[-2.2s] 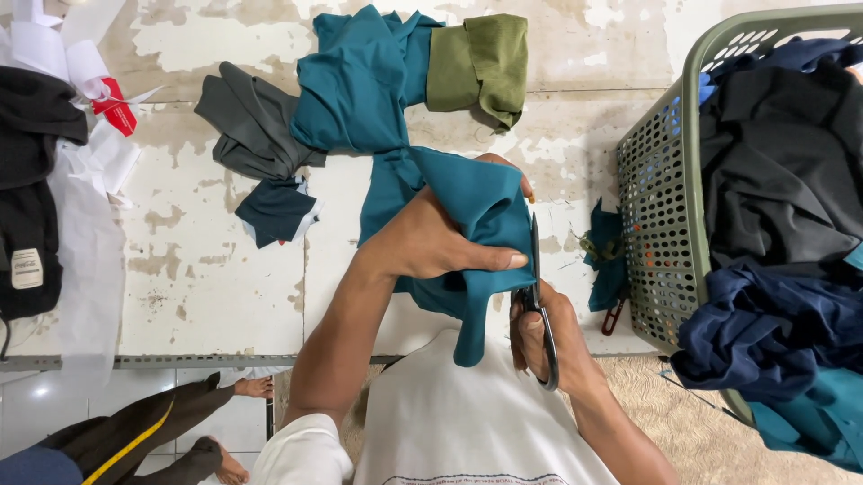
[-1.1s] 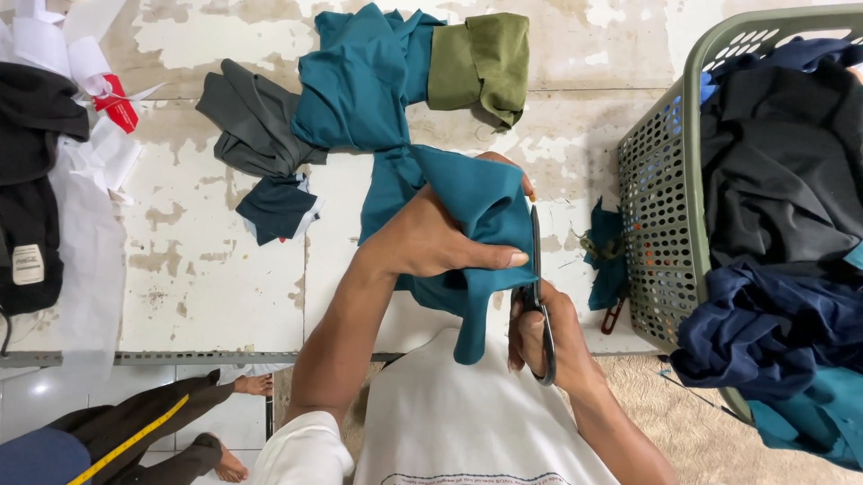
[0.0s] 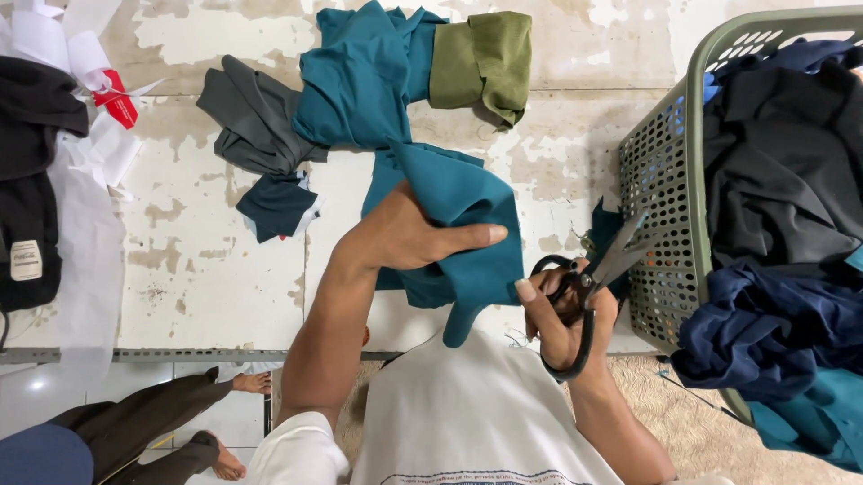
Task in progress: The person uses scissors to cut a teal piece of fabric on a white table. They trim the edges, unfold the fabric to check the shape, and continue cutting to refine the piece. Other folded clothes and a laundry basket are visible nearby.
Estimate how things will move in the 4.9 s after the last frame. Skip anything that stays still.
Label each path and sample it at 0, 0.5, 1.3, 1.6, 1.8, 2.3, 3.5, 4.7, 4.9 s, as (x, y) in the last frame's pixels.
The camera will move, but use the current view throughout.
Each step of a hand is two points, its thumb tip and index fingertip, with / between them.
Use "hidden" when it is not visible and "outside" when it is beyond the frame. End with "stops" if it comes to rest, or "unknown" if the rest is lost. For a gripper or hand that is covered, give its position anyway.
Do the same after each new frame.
black-handled scissors: (584, 288) (535, 302) (541, 306) (541, 304) (540, 302) (537, 302) (608, 276) (590, 311) (586, 315)
teal fabric piece: (472, 236) (478, 244) (487, 250) (487, 249) (487, 248) (484, 248) (482, 244) (453, 240) (453, 243)
left hand: (500, 232)/(479, 231) (514, 234)/(488, 229) (524, 238)/(509, 220) (526, 236)/(510, 221) (525, 234)/(509, 218) (521, 236)/(508, 220) (520, 260)/(493, 255) (467, 238)/(477, 220) (472, 235)/(483, 223)
right hand: (524, 279)/(539, 293) (524, 313)/(510, 322) (524, 304)/(511, 322) (523, 306)/(512, 320) (520, 302)/(512, 318) (512, 307)/(508, 317) (530, 277)/(562, 283) (522, 305)/(557, 304) (519, 308)/(553, 309)

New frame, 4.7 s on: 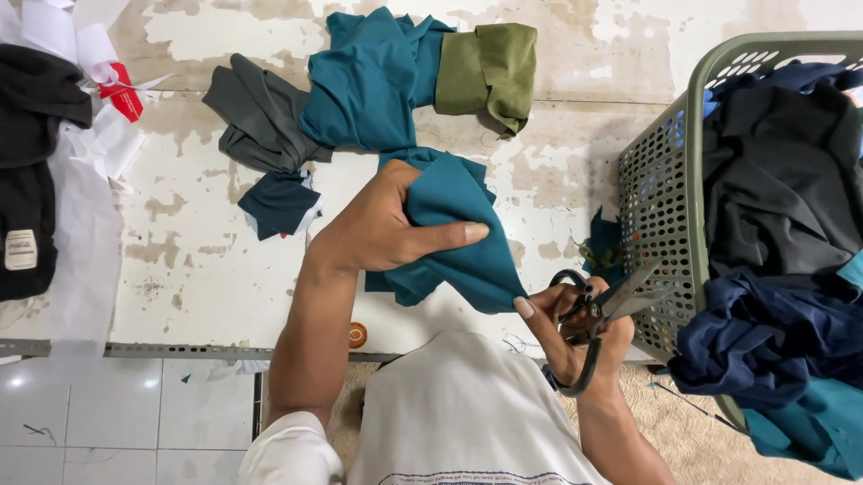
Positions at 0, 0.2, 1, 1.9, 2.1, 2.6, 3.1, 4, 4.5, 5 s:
black-handled scissors: (592, 314) (588, 318) (575, 318) (534, 309) (528, 315) (546, 307) (592, 317) (529, 316) stops
teal fabric piece: (461, 240) (461, 243) (462, 251) (477, 261) (489, 262) (485, 258) (477, 273) (489, 272) stops
left hand: (478, 236)/(488, 219) (484, 233)/(494, 222) (470, 200)/(432, 238) (492, 182)/(471, 229) (501, 181)/(482, 228) (500, 172)/(474, 217) (484, 235)/(439, 236) (512, 264)/(474, 248) (512, 252)/(482, 239) (518, 246)/(491, 233)
right hand: (525, 307)/(560, 307) (522, 309)/(556, 311) (516, 308)/(543, 313) (528, 319)/(506, 321) (515, 327)/(504, 330) (528, 306)/(525, 319) (539, 289)/(551, 307) (520, 318)/(516, 335) (516, 319)/(515, 343) (523, 318)/(519, 326)

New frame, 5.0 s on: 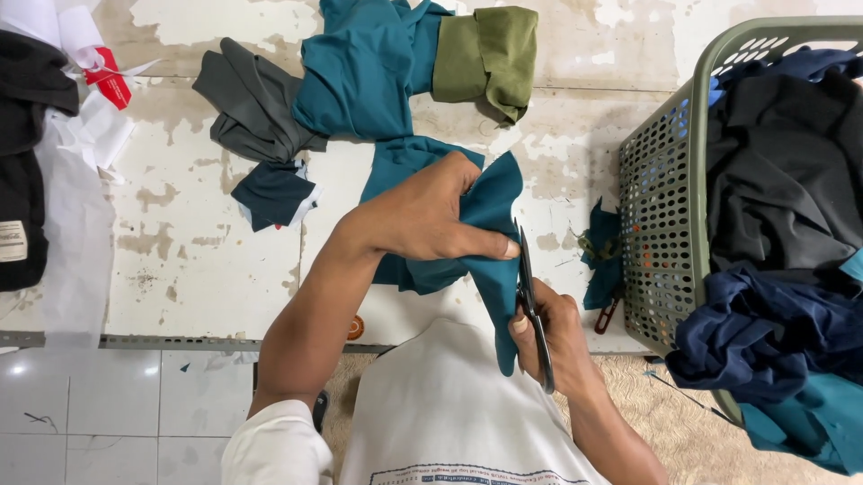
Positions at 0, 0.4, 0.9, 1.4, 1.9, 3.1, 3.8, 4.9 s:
black-handled scissors: (530, 304) (530, 304) (529, 303) (556, 287) (600, 276) (617, 256) (637, 219) (601, 230)
teal fabric piece: (491, 261) (490, 261) (490, 262) (483, 254) (483, 252) (465, 252) (476, 271) (462, 242)
left hand: (517, 241)/(490, 226) (520, 242)/(489, 225) (515, 242)/(484, 226) (506, 240)/(475, 227) (507, 241)/(473, 234) (487, 216)/(481, 243) (499, 240)/(473, 269) (468, 192)/(467, 225)
right hand: (521, 313)/(517, 320) (522, 313)/(519, 322) (510, 318)/(516, 326) (552, 307)/(521, 300) (523, 273)/(557, 290) (542, 251)/(573, 270) (546, 213)/(582, 232) (518, 247)/(558, 252)

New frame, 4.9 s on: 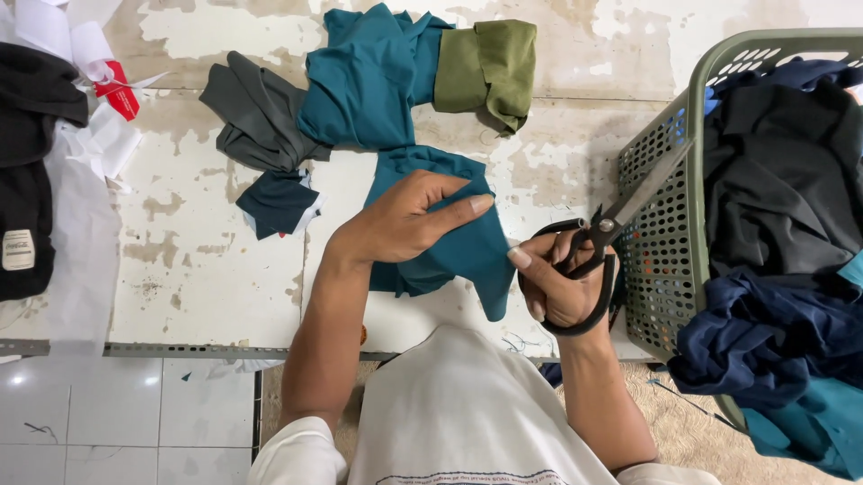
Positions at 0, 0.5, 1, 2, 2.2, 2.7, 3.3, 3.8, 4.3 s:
black-handled scissors: (601, 236) (624, 226) (573, 226) (597, 225) (579, 225) (545, 256) (544, 265) stops
teal fabric piece: (465, 248) (454, 239) (452, 246) (347, 229) (337, 222) (370, 224) (415, 256) (454, 236) (496, 199)
left hand: (471, 199)/(470, 231) (465, 192)/(464, 227) (455, 191)/(454, 226) (287, 146)/(282, 196) (273, 139)/(264, 192) (327, 169)/(316, 212) (409, 217)/(402, 248) (412, 272)/(413, 260) (383, 277)/(377, 269)
right hand: (520, 253)/(559, 258) (549, 222)/(584, 239) (500, 255)/(537, 253) (563, 208)/(589, 222) (560, 232)/(577, 239) (542, 266)/(552, 273) (431, 261)/(437, 212) (508, 197)/(512, 185) (646, 96)/(645, 117)

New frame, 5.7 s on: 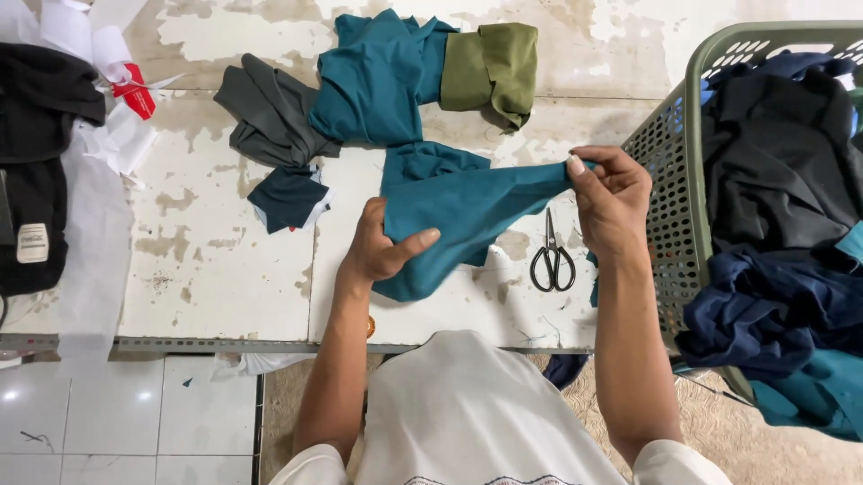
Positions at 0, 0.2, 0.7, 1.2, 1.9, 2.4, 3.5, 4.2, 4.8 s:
teal fabric piece: (458, 216) (479, 188) (481, 139) (455, 199) (438, 241) (439, 228) (433, 244) (444, 189) (449, 268)
left hand: (446, 227)/(414, 242) (415, 169)/(423, 163) (422, 101)/(378, 136) (413, 255)/(416, 261) (414, 294)/(407, 296) (404, 204)/(389, 205) (422, 212)/(415, 215) (420, 224)/(414, 224) (418, 262)/(435, 256)
right hand: (574, 165)/(577, 152) (588, 127)/(589, 115) (574, 62)/(578, 60) (523, 235)/(522, 226) (508, 272)/(500, 266) (483, 191)/(493, 181) (454, 231)/(470, 237) (470, 210)/(478, 203) (458, 254)/(459, 246)

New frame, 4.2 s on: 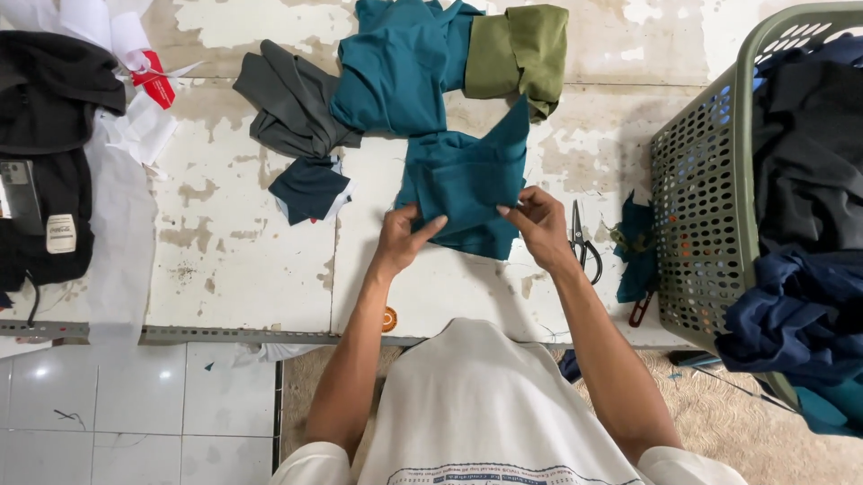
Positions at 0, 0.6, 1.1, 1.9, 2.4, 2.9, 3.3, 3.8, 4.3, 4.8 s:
teal fabric piece: (472, 186) (474, 266) (474, 207) (464, 262) (463, 271) (472, 274) (462, 274) (473, 268) (450, 271) (453, 250)
left hand: (448, 222)/(441, 223) (443, 260)/(460, 254) (455, 222)/(450, 218) (446, 273)/(429, 259) (456, 280)/(454, 281) (462, 279)/(434, 291) (453, 261)/(442, 272) (453, 259)/(454, 248) (434, 273)/(436, 253) (429, 244)/(424, 252)
right hand: (498, 208)/(507, 200) (484, 251)/(485, 243) (509, 223)/(521, 218) (480, 261)/(504, 271) (470, 283)/(479, 283) (494, 241)/(490, 252) (556, 217)/(535, 228) (500, 243)/(502, 229) (465, 274)/(465, 266) (472, 238)/(477, 243)

